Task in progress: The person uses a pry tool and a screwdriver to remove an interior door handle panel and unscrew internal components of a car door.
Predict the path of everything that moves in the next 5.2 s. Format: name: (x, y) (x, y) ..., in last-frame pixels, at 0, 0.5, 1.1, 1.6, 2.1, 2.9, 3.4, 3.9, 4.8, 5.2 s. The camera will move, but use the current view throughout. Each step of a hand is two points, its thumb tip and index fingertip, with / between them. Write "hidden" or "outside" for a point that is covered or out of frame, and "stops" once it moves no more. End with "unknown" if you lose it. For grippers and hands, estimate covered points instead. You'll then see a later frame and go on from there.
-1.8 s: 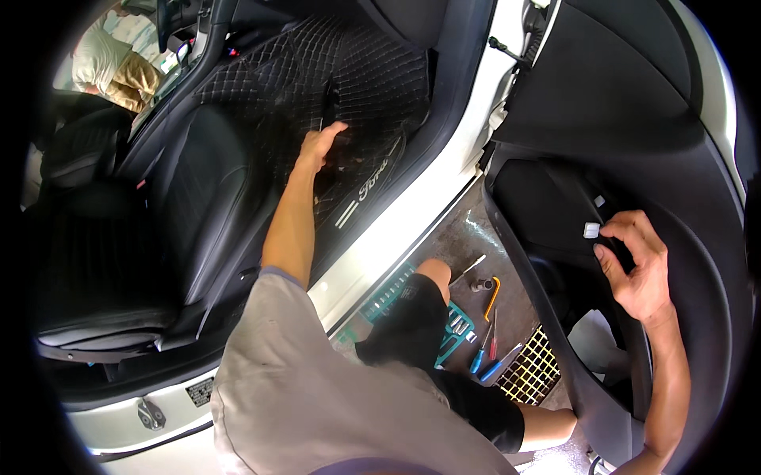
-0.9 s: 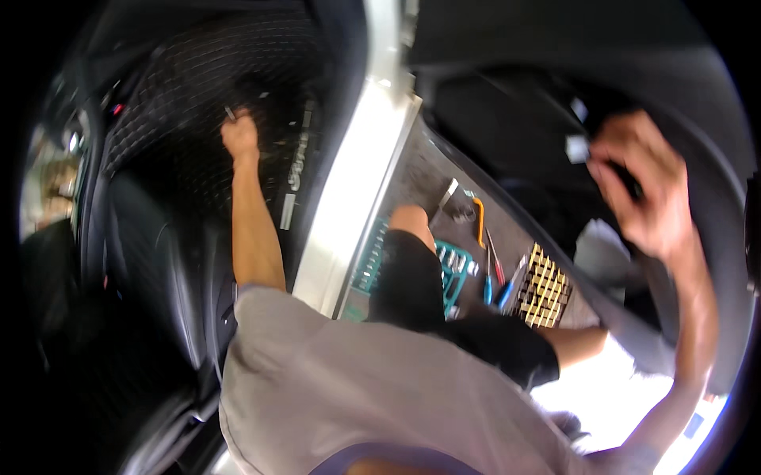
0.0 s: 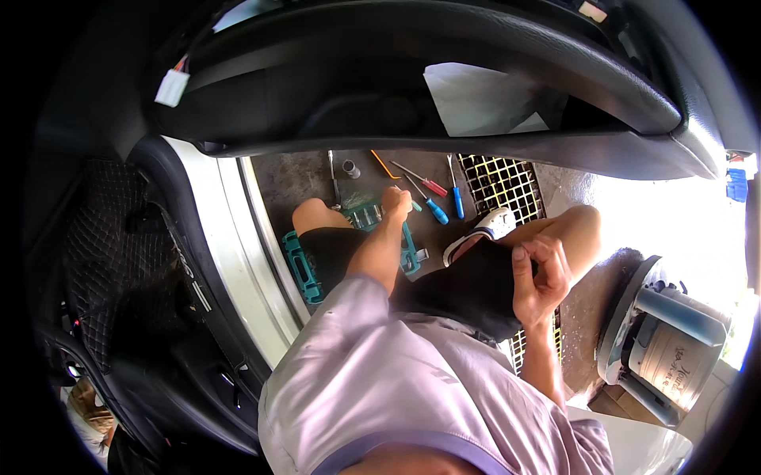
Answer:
black-handled socket driver with ratchet: (337, 190) (339, 186) (341, 181) (334, 177) (328, 196) (389, 194) (378, 204) (381, 210) (425, 214) (409, 216)
teal socket set case: (363, 228) (363, 228) (363, 228) (363, 228) (363, 228) (363, 228) (363, 228) (363, 228) (363, 228) (335, 240)
left hand: (405, 194)/(406, 196) (345, 157)/(339, 158) (258, 222)/(251, 221) (288, 196)/(280, 198) (266, 151)/(280, 153) (377, 236)/(371, 240) (327, 240)/(319, 234) (327, 240)/(321, 233) (355, 300)/(362, 303) (340, 289)/(352, 294)
right hand: (519, 247)/(524, 243) (455, 190)/(455, 188) (340, 195)/(354, 196) (339, 189)/(349, 188) (335, 203)/(334, 193) (415, 197)/(410, 188) (402, 208)/(399, 203) (402, 216)/(398, 209) (427, 223)/(437, 212) (408, 227)/(421, 213)

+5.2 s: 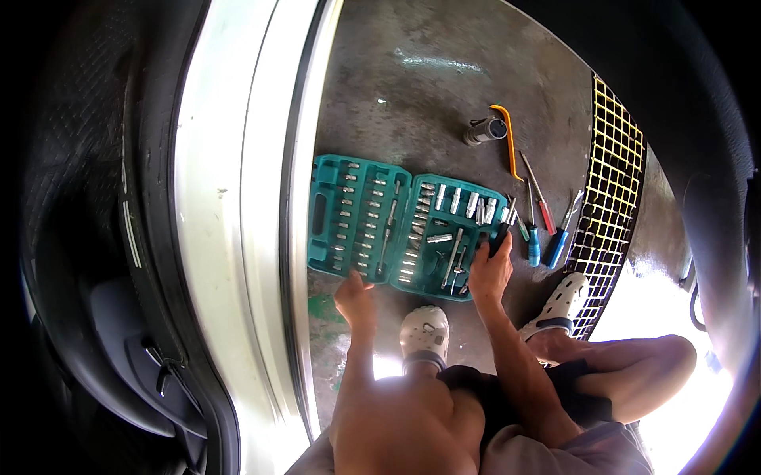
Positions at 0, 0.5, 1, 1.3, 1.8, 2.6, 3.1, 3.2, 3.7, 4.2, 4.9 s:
black-handled socket driver with ratchet: (501, 235) (489, 198) (548, 253) (592, 301) (593, 436) (672, 451) hidden hidden hidden hidden hidden
teal socket set case: (404, 230) (397, 165) (508, 202) stops
slim chrome deep socket: hidden hidden hidden (330, 144) (634, 252) hidden hidden hidden hidden hidden hidden
left hand: (354, 269)/(364, 280) (326, 196)/(335, 208) (321, 250)/(327, 227) (336, 140)/(347, 110) (662, 205)/(675, 202) unknown
right hand: (486, 242)/(507, 233) (476, 204)/(493, 194) (544, 262)/(546, 243) (587, 319)/(587, 285) (576, 458)/(606, 413) unknown

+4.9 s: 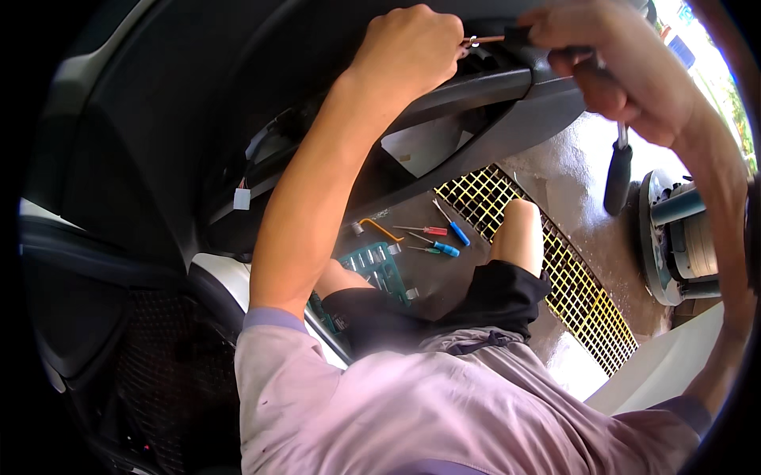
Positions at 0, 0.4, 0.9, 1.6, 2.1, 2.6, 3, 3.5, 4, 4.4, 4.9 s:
black-handled socket driver with ratchet: (521, 37) (520, 20) (522, 42) (555, 59) (552, 80) (551, 54) (561, 14) (569, 30) (568, 29) (549, 32) (585, 165)
slim chrome deep socket: (468, 43) (473, 36) (463, 39) (473, 40) (468, 36) (470, 32) (471, 29) (480, 32) (495, 73) (506, 113) (517, 170)
left hand: (456, 46)/(443, 40) (468, 47)/(449, 46) (430, 38)/(437, 32) (382, 69)/(384, 65) (388, 69)/(385, 63) (506, 80)/(500, 32) (533, 33)/outside (543, 38)/outside (523, 41)/(517, 22) (486, 44)/(487, 37) (472, 186)/(484, 171)
right hand: (552, 45)/(539, 48) (569, 41)/(549, 41) (570, 59)/(548, 46) (575, 77)/(559, 60) (574, 107)/(553, 73) (579, 72)/(558, 48) (580, 27)/outside (596, 36)/(564, 11) (594, 51)/(575, 34) (578, 46)/(574, 37) (601, 190)/(585, 162)

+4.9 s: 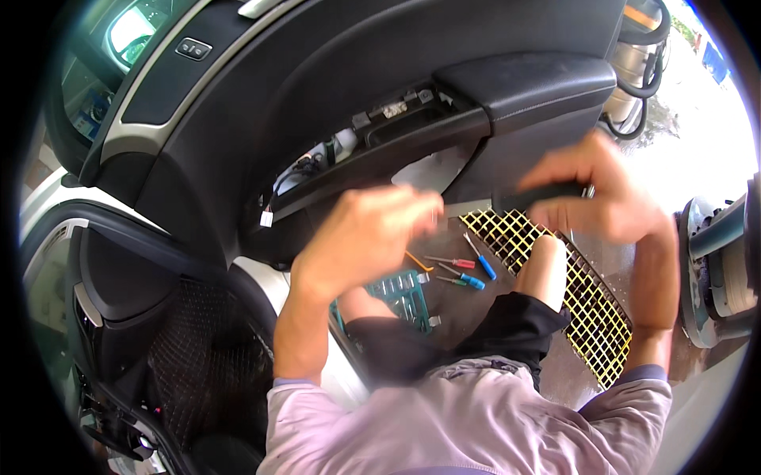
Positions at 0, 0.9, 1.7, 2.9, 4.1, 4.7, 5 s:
black-handled socket driver with ratchet: (521, 199) (473, 291) (462, 290) (513, 255) (531, 262) (516, 261) (489, 291)
slim chrome deep socket: (452, 210) hidden (402, 244) (476, 280) (491, 285) (456, 261) (389, 114)
left hand: (422, 225)/(432, 212) (398, 288)/(404, 276) (370, 242)/(381, 213) (458, 286)/(464, 260) (468, 294)/(472, 271) (434, 264)/(428, 249) (378, 128)/(375, 108)
right hand: (536, 225)/(526, 196) (487, 299)/(470, 287) (477, 302)/(460, 276) (501, 280)/(516, 249) (506, 291)/(531, 244) (501, 281)/(513, 249) (483, 304)/(487, 288)

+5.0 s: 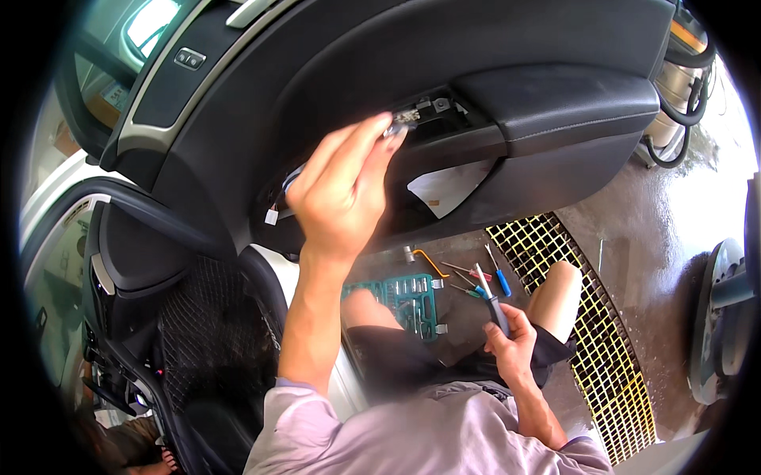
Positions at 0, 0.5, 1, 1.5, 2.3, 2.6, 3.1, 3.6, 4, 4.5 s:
black-handled socket driver with ratchet: (496, 312) (479, 322) (479, 320) (474, 320) (486, 306) (472, 300) (471, 311) (469, 310) (469, 311) (462, 296)
slim chrome deep socket: (396, 125) (422, 108) (429, 102) (436, 97) (353, 111) (358, 109) (343, 110) (345, 109) (334, 219) (332, 279)
left hand: (384, 138)/(380, 117) (414, 108)/(424, 92) (420, 102)/(428, 87) (429, 100)/(425, 89) (333, 117)/(327, 112) (340, 111)/(337, 108) (312, 109)/(324, 108) (319, 112)/(325, 102) (294, 128)/(301, 122) (325, 281)/(325, 279)
right hand: (487, 325)/(495, 309) (474, 335)/(479, 319) (473, 332)/(477, 316) (471, 333)/(473, 316) (481, 318)/(485, 305) (468, 313)/(474, 300) (468, 320)/(475, 312) (466, 319)/(471, 311) (462, 322)/(464, 313) (459, 305)/(462, 294)

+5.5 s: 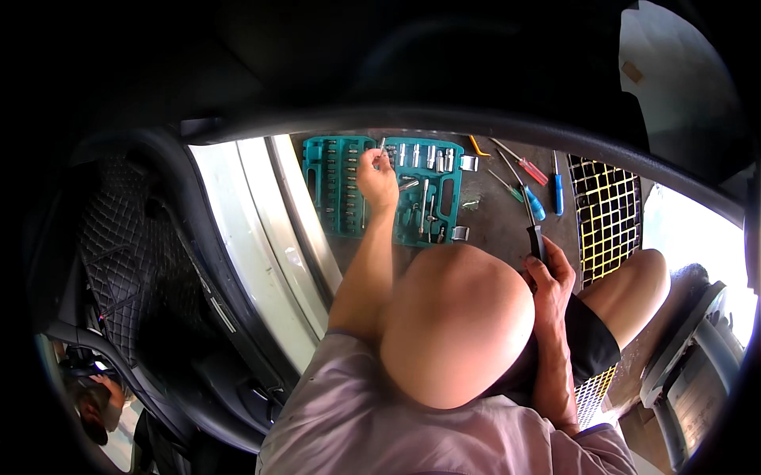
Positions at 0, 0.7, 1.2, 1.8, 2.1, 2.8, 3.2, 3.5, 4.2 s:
black-handled socket driver with ratchet: (535, 241) (535, 252) (535, 259) (552, 256) (595, 290) (629, 432) (608, 408) (637, 422) hidden
chrome deep socket: (402, 154) (402, 154) (408, 153) (382, 151) (343, 207) hidden outside hidden hidden
left hand: (385, 154)/(379, 151) (398, 165)/(393, 158) (400, 157)/(395, 157) (382, 159)/(376, 163) (342, 209)/(349, 183) (470, 459)/(485, 396) (475, 392)/(537, 415) (647, 446)/(661, 418) unknown
right hand: (532, 258)/(535, 237) (530, 269)/(535, 247) (528, 277)/(535, 254) (545, 274)/(551, 249) (585, 315)/(593, 279) (608, 453)/(635, 416) (607, 432)/(604, 394) (623, 447)/(640, 397) unknown

